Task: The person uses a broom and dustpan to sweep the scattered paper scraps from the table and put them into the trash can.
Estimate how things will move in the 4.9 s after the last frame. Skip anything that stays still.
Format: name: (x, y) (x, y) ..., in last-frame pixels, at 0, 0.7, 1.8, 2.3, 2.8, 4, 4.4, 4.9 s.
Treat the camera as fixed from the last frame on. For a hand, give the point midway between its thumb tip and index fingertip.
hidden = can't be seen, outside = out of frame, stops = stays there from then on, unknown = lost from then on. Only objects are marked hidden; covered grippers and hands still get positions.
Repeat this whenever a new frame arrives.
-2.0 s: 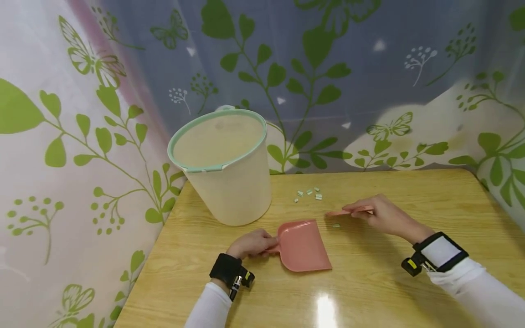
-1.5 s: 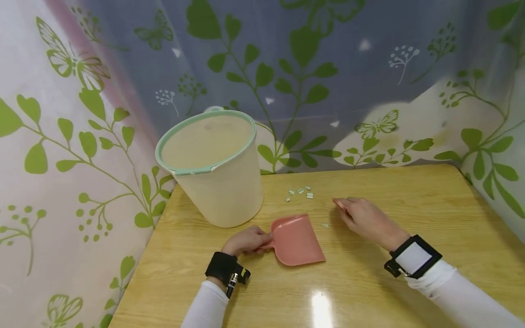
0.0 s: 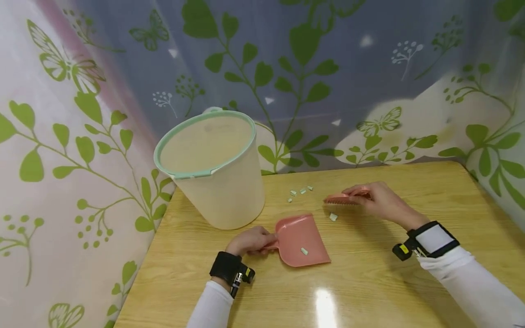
pink hand broom: (342, 200) (349, 225) (317, 187) (340, 201) (358, 200) (308, 187) (313, 192) (335, 204)
wide pale green paper scrap: (333, 217) (335, 251) (307, 251) stops
pale green paper scrap: (303, 191) (303, 191) (303, 191) (303, 191) (303, 191) (303, 191) (314, 201) (328, 214)
right hand: (342, 198) (333, 210) (317, 184) (339, 200) (346, 202) (308, 188) (314, 189) (336, 199)

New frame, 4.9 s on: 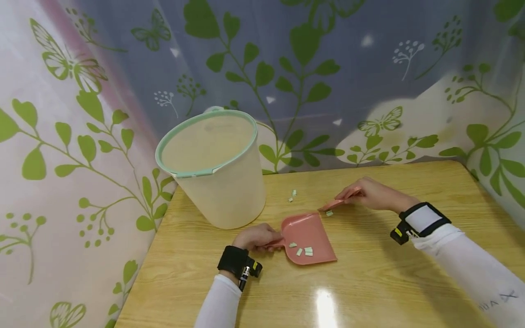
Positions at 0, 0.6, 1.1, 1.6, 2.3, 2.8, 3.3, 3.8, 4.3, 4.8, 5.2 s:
pink hand broom: (336, 203) (349, 212) (321, 230) (306, 181) (323, 197) (332, 201) (344, 197) (329, 227) (312, 224) (313, 227) (294, 190)
pale green paper scrap: (330, 213) (332, 220) (300, 223) (294, 226) stops
pale green paper scrap: (294, 192) (294, 192) (294, 192) (294, 192) (310, 204) (322, 213) (333, 219) (289, 228) (306, 242) stops
tiny pale green paper scrap: (290, 200) (290, 200) (290, 200) (290, 200) (290, 200) (290, 200) (290, 200) (290, 200) (290, 200) (290, 200) (301, 204)
right hand: (338, 198) (335, 204) (309, 219) (302, 181) (325, 191) (335, 195) (340, 200) (321, 213) (300, 218) (301, 219) (300, 188)

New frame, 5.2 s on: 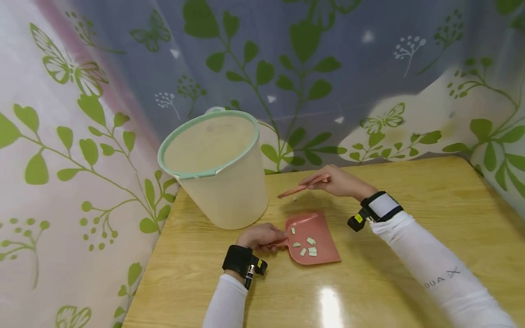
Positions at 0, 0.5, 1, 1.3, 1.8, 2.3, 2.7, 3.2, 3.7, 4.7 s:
pink dustpan: (312, 240) (310, 239) (311, 239) (311, 240) (311, 240) (311, 241) (309, 241) (308, 242) (288, 245) (265, 221)
pink hand broom: (297, 190) (311, 197) (327, 197) (332, 212) (349, 210) (329, 225) (318, 230) (309, 235) (337, 233) (348, 239)
pale green paper scrap: (303, 251) (303, 251) (303, 251) (303, 251) (303, 251) (303, 251) (303, 251) (303, 251) (303, 251) (250, 247)
wide pale green paper scrap: (313, 251) (313, 251) (313, 251) (313, 251) (313, 251) (313, 251) (313, 251) (313, 251) (313, 251) (258, 246)
pale green paper scrap: (293, 231) (293, 231) (293, 231) (293, 231) (293, 231) (293, 231) (293, 231) (293, 231) (293, 231) (247, 230)
tiny pale green paper scrap: (304, 203) (319, 209) (334, 216) (336, 221) (336, 221) (321, 237) (315, 241) hidden hidden hidden
left hand: (282, 238) (283, 237) (282, 238) (282, 238) (283, 239) (283, 238) (282, 238) (281, 239) (262, 246) (234, 232)
right hand: (303, 188) (317, 195) (331, 192) (333, 208) (330, 203) (320, 217) (310, 222) (300, 220) (333, 216) (341, 219)

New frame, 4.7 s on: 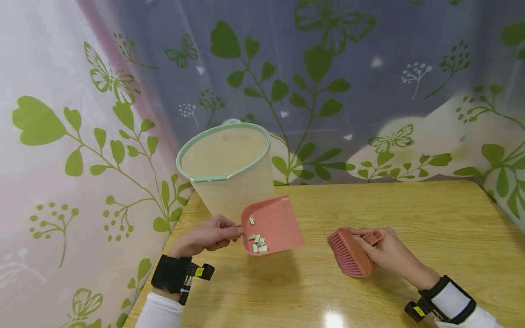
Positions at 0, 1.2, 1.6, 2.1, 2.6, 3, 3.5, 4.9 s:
pink dustpan: (271, 226) (238, 158) (228, 148) (222, 142) (225, 141) (226, 143) (228, 145) (295, 172)
pale green paper scrap: (252, 220) (219, 159) (209, 151) (206, 151) hidden hidden hidden hidden
left hand: (241, 234) (209, 173) (206, 162) (209, 160) (205, 161) (206, 162) (208, 162) (272, 193)
right hand: (345, 231) (347, 230) (347, 232) (346, 232) (345, 233) (344, 234) (344, 235) (359, 234)

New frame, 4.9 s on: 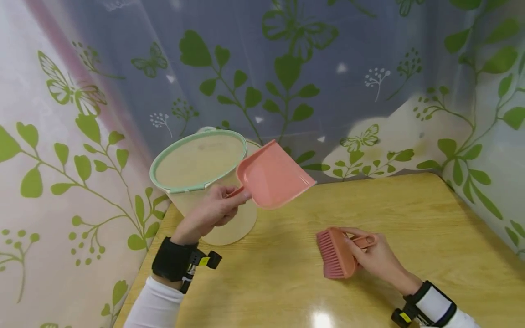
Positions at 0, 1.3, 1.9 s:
pink dustpan: (272, 176) (315, 255) hidden
left hand: (250, 198) (290, 251) unknown
right hand: (337, 231) (326, 250) unknown

